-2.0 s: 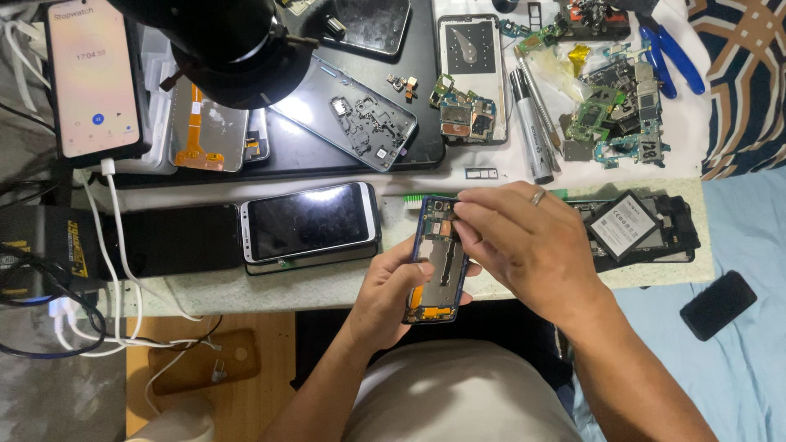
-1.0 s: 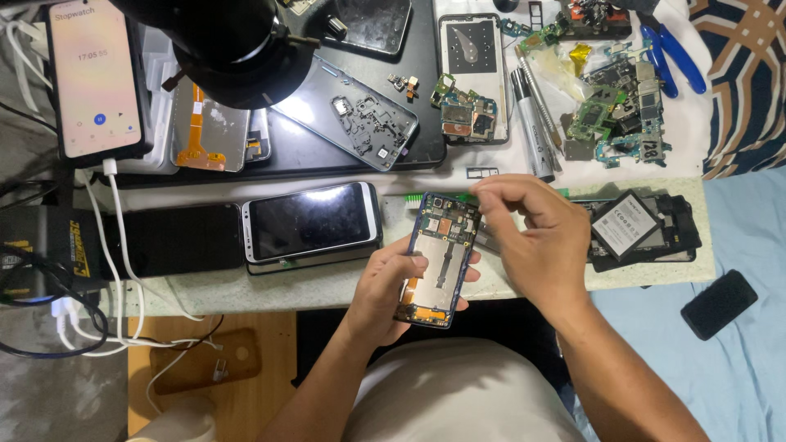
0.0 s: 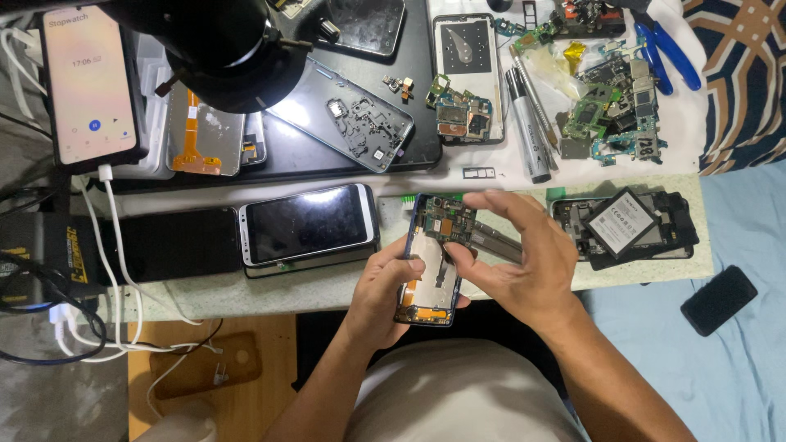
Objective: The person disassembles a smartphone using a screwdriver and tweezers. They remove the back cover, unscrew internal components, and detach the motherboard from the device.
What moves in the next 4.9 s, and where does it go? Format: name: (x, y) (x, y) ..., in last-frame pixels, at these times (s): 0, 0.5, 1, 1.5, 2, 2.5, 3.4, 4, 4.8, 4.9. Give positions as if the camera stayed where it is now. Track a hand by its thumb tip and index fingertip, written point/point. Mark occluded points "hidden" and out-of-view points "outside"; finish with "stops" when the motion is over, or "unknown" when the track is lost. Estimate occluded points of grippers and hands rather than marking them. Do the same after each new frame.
opened blue smartphone chassis: (436, 260) (433, 260) (431, 260) (430, 261) (430, 263) (428, 258) (416, 256) stops
green motherboard with copper shield: (447, 221) (449, 224) (444, 233) (442, 233) (433, 229) (437, 229) (411, 226) stops
left hand: (419, 262)/(448, 241) (418, 263)/(448, 235) (417, 263)/(443, 225) (416, 263)/(441, 225) (445, 263)/(436, 218) (437, 262)/(418, 197) (421, 257)/(387, 191) (422, 253)/(399, 203) (412, 248)/(400, 211) (411, 246)/(400, 211)
right hand: (448, 242)/(492, 190) (448, 249)/(483, 187) (449, 259)/(477, 200) (447, 260)/(451, 201) (448, 256)/(448, 218) (441, 251)/(450, 215) (444, 252)/(446, 225) (453, 253)/(456, 230) (448, 256)/(451, 254) (448, 259)/(452, 262)

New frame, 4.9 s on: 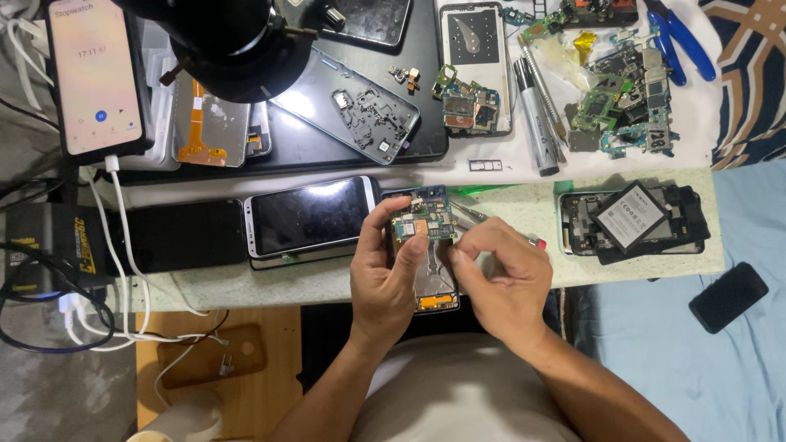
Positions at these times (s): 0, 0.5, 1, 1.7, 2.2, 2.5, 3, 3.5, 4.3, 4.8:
green motherboard with copper shield: (422, 222) (430, 226) (435, 226) (437, 229) (440, 229) (439, 230) (439, 230) (431, 230) (427, 226) (430, 217)
small black camera module: hidden hidden hidden hidden hidden (463, 207) (465, 210) (478, 198) (425, 62) (383, 76)
left hand: (420, 238)/(409, 202) (427, 246)/(418, 197) (429, 248)/(419, 202) (438, 252)/(427, 201) (441, 252)/(432, 204) (438, 251)/(428, 201) (437, 253)/(431, 203) (426, 250)/(421, 204) (425, 246)/(418, 201) (436, 246)/(411, 192)
right hand: (457, 252)/(462, 255) (469, 225)/(470, 208) (450, 247)/(463, 208) (473, 221)/(471, 207) (469, 227)/(472, 212) (472, 222)/(476, 206) (471, 216)/(474, 208) (484, 199)/(478, 200) (432, 66)/(429, 51) (460, 228)/(456, 207)

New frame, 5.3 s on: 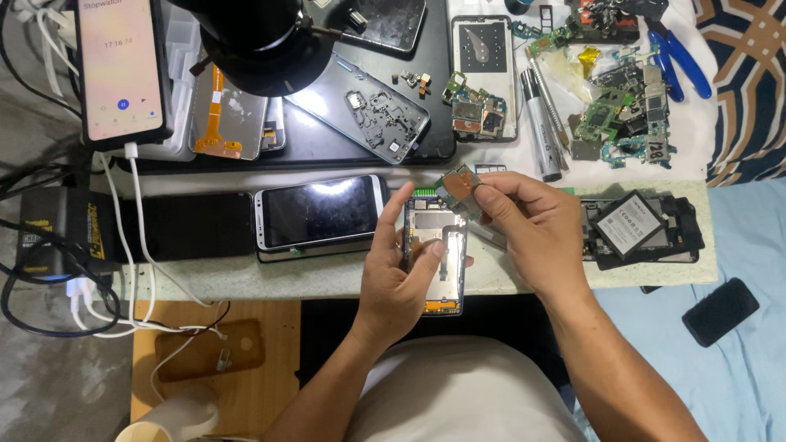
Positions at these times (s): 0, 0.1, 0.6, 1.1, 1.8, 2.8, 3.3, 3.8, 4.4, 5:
green motherboard with copper shield: (458, 189) (459, 188) (440, 227) (460, 222) (444, 229) (447, 234) (443, 232) (455, 224) stops
small camera module with gold connector: hidden hidden hidden hidden hidden (447, 226) (440, 224) (424, 131) (402, 79) (402, 79)
left hand: (439, 247)/(411, 186) (439, 247)/(414, 186) (436, 243)/(408, 187) (423, 245)/(402, 189) (435, 243)/(450, 244) (447, 249)/(452, 247) (443, 246)/(448, 254) (439, 238)/(455, 243) (426, 231)/(447, 236) (421, 240)/(446, 233)
right hand: (483, 192)/(474, 184) (484, 190)/(475, 183) (463, 239)/(461, 222) (469, 243)/(480, 222) (475, 236)/(480, 212) (467, 233)/(466, 223) (458, 236)/(454, 228) (440, 138)/(439, 137) (463, 196)/(455, 172) (465, 246)/(461, 195)

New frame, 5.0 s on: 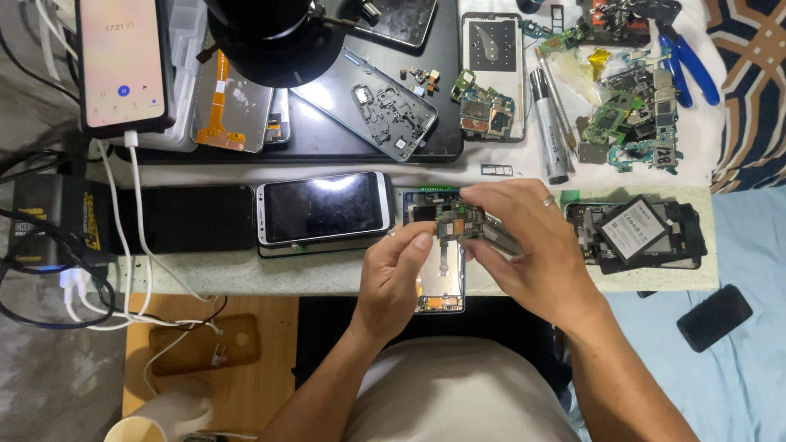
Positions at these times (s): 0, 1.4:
opened blue smartphone chassis: (436, 252) (415, 258)
green motherboard with copper shield: (458, 222) (487, 209)
left hand: (424, 237)/(449, 230) (464, 295)/(380, 184)
right hand: (470, 244)/(469, 192) (473, 233)/(485, 181)

